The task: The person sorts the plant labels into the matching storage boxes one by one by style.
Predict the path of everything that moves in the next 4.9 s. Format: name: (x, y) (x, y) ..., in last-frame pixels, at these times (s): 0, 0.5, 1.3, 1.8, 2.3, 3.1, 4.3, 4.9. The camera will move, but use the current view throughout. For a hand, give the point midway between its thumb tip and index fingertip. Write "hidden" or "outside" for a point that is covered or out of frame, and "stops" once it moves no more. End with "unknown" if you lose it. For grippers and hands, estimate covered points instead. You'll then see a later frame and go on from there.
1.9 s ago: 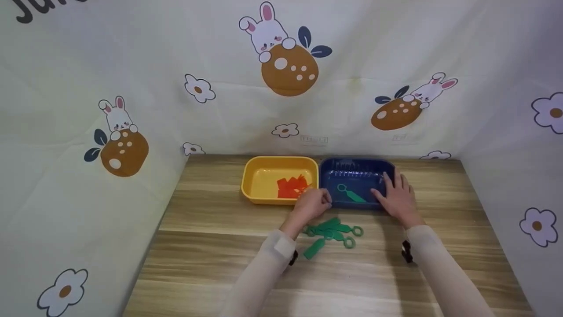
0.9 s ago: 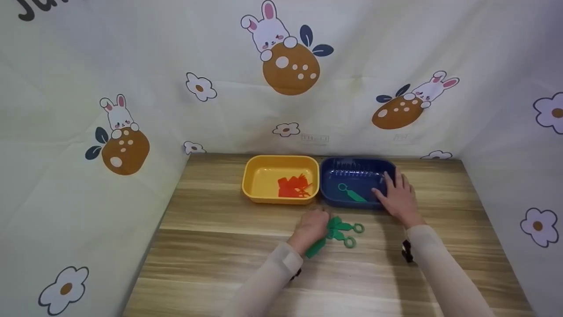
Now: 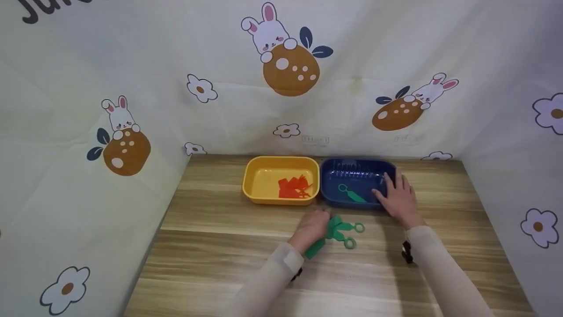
green plastic plant label: (333, 222) (332, 222) (331, 218) (330, 210) (331, 202) (343, 190) (350, 199) (350, 199)
left hand: (322, 224) (321, 227) (323, 220) (321, 213) (323, 204) (334, 192) (341, 197) (341, 198)

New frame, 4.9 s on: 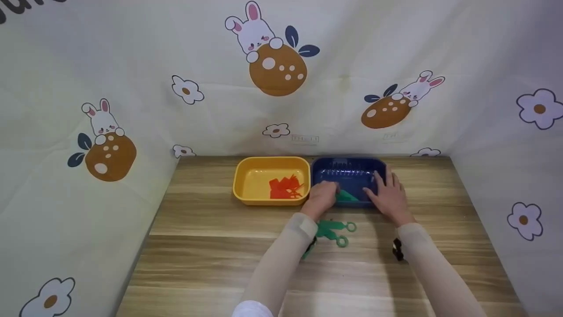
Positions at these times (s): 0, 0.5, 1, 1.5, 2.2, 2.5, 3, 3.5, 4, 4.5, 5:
left hand: (332, 197) (330, 195) (329, 190) (328, 193) (324, 204) (321, 210) (316, 221) (314, 235) (311, 241) (307, 244) (305, 241)

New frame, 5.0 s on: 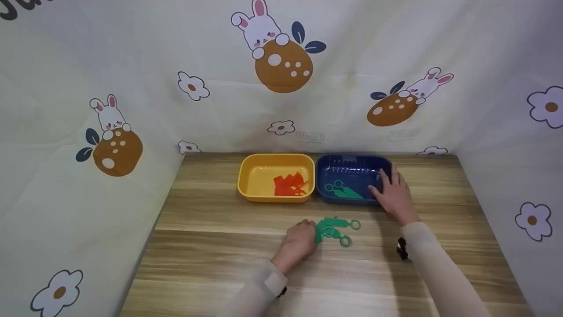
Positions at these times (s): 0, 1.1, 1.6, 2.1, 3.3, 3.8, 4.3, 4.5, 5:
green plastic plant label: (319, 235) (319, 231) (319, 228) (319, 220) (337, 179) (339, 179) (343, 185) (345, 189) (346, 193)
left hand: (309, 238) (309, 238) (310, 232) (312, 222) (330, 182) (334, 180) (335, 186) (336, 188) (336, 193)

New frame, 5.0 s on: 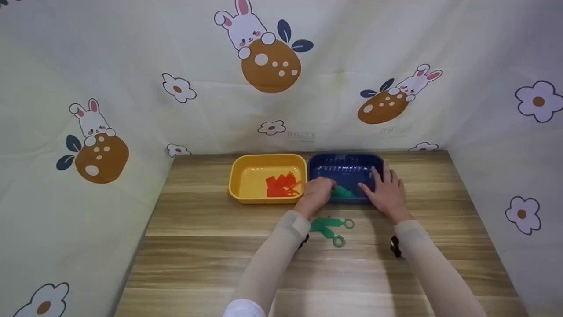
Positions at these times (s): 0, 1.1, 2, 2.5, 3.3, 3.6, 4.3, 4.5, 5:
left hand: (328, 192) (329, 193) (327, 207) (323, 218) (311, 229) (307, 228) stops

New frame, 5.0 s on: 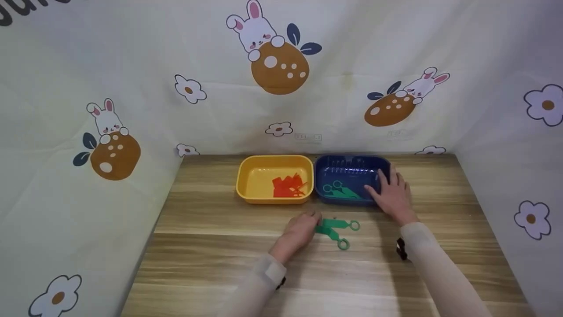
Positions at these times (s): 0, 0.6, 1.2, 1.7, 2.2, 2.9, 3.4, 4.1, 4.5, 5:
green plastic plant label: (319, 228) (322, 226) (329, 211) (337, 195) (341, 193) (346, 193) (345, 193) (343, 194) stops
left hand: (311, 227) (314, 225) (321, 210) (328, 193) (334, 188) (338, 194) (337, 194) (333, 194) (334, 199) (336, 216)

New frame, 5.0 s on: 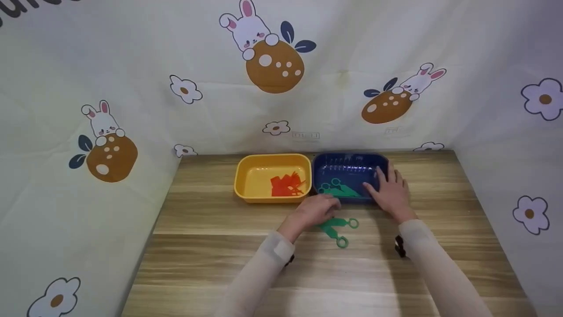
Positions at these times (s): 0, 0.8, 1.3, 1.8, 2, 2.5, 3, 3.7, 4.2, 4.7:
green plastic plant label: (330, 231) (330, 231) (332, 233) (330, 233) (329, 233) (329, 233) (329, 229) (332, 219) (334, 208) (340, 191)
left hand: (334, 214) (329, 233) (329, 236) (326, 235) (325, 234) (324, 234) (325, 228) (327, 219) (329, 207) (334, 191)

